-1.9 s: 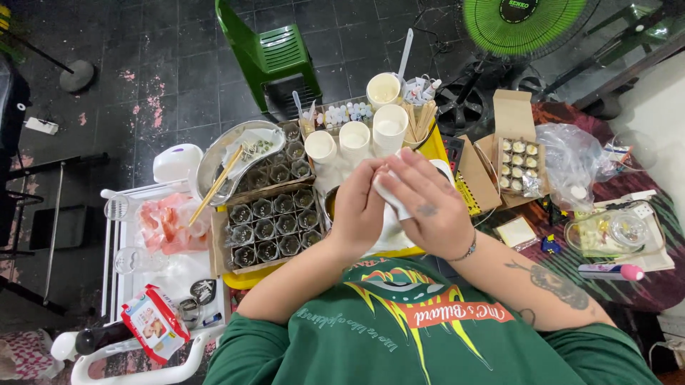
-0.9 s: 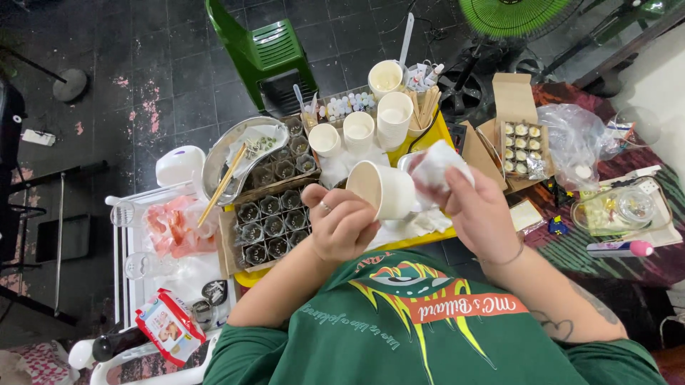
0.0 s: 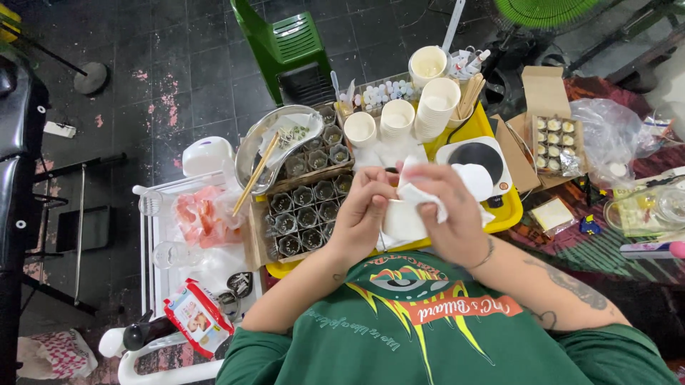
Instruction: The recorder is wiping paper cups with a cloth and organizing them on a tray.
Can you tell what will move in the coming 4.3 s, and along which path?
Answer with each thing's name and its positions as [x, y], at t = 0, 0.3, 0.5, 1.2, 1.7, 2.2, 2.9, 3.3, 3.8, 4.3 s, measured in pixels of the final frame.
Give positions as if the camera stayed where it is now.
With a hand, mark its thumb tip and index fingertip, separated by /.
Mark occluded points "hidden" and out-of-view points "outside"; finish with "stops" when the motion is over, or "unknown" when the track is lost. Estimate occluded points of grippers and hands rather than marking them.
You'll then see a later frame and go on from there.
white paper cup: [402, 217] [401, 198] [401, 197] [470, 190] [446, 186] [472, 197] [459, 199] [460, 197] [462, 188] [467, 185]
white wiping cloth: [421, 189] [418, 203] [445, 193] hidden hidden hidden hidden hidden hidden hidden
left hand: [388, 198]/[398, 202] [364, 185]/[384, 176] [386, 195]/[392, 171] [479, 218]/[468, 173] [429, 165]/[444, 166] [486, 219]/[469, 175] [472, 222]/[456, 183] [457, 204]/[441, 170] [436, 174]/[445, 165] [438, 179]/[451, 165]
right hand: [430, 200]/[416, 175] [412, 204]/[415, 194] [439, 200]/[436, 186] [472, 204]/[454, 197] [483, 201]/[459, 204] [477, 207]/[465, 207] [470, 214]/[450, 209] [477, 220]/[458, 220] [470, 212]/[470, 208] [486, 208]/[482, 208]

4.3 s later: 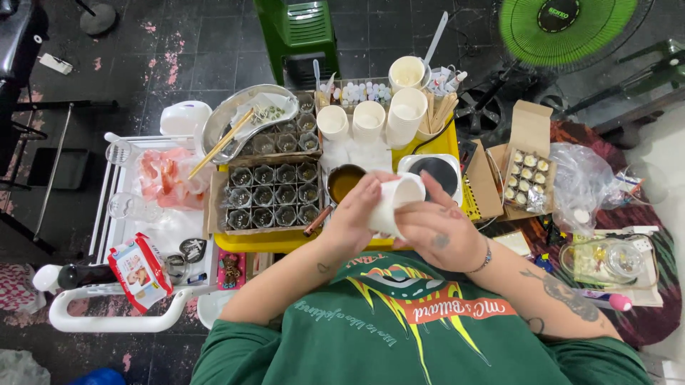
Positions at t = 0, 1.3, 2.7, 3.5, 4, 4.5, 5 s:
white paper cup: [396, 204] [423, 228] [376, 114] stops
white paper cup: [408, 107] [408, 107] [408, 107] [398, 145] [411, 149] [409, 150] [385, 142]
white wiping cloth: hidden hidden [466, 239] hidden hidden hidden [449, 203]
left hand: [372, 193]/[393, 182] [405, 255]/[420, 254] [373, 137]/[369, 134] [380, 159]/[407, 134] [393, 162]/[416, 146] [400, 164]/[416, 141] [387, 165]/[380, 116]
right hand: [407, 231]/[401, 230] [453, 215]/[417, 202] [474, 237]/[471, 224] [375, 219]/[399, 167] [378, 215]/[403, 184] [380, 217]/[402, 184] [432, 230]/[453, 188]

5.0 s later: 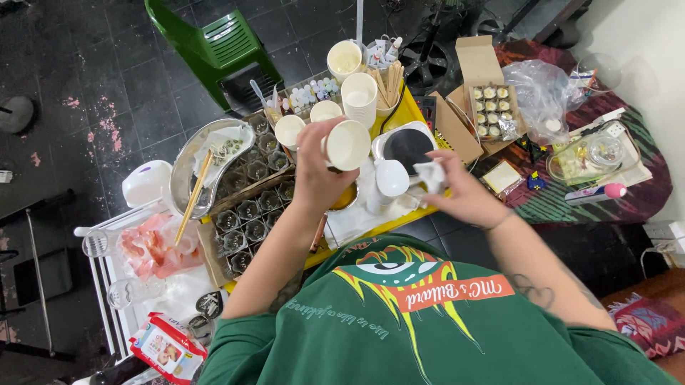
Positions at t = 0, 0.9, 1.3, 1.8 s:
white paper cup: [346, 145] [359, 205] [350, 206] [336, 207]
white wiping cloth: [429, 175] hidden hidden [376, 221]
left hand: [357, 165]/[330, 125] [375, 231]/[355, 186] [345, 209]/[346, 177] [369, 229]/[332, 195]
right hand: [424, 207]/[427, 159] [392, 229]/[363, 220] [375, 240]/[359, 222] [368, 233]/[349, 208]

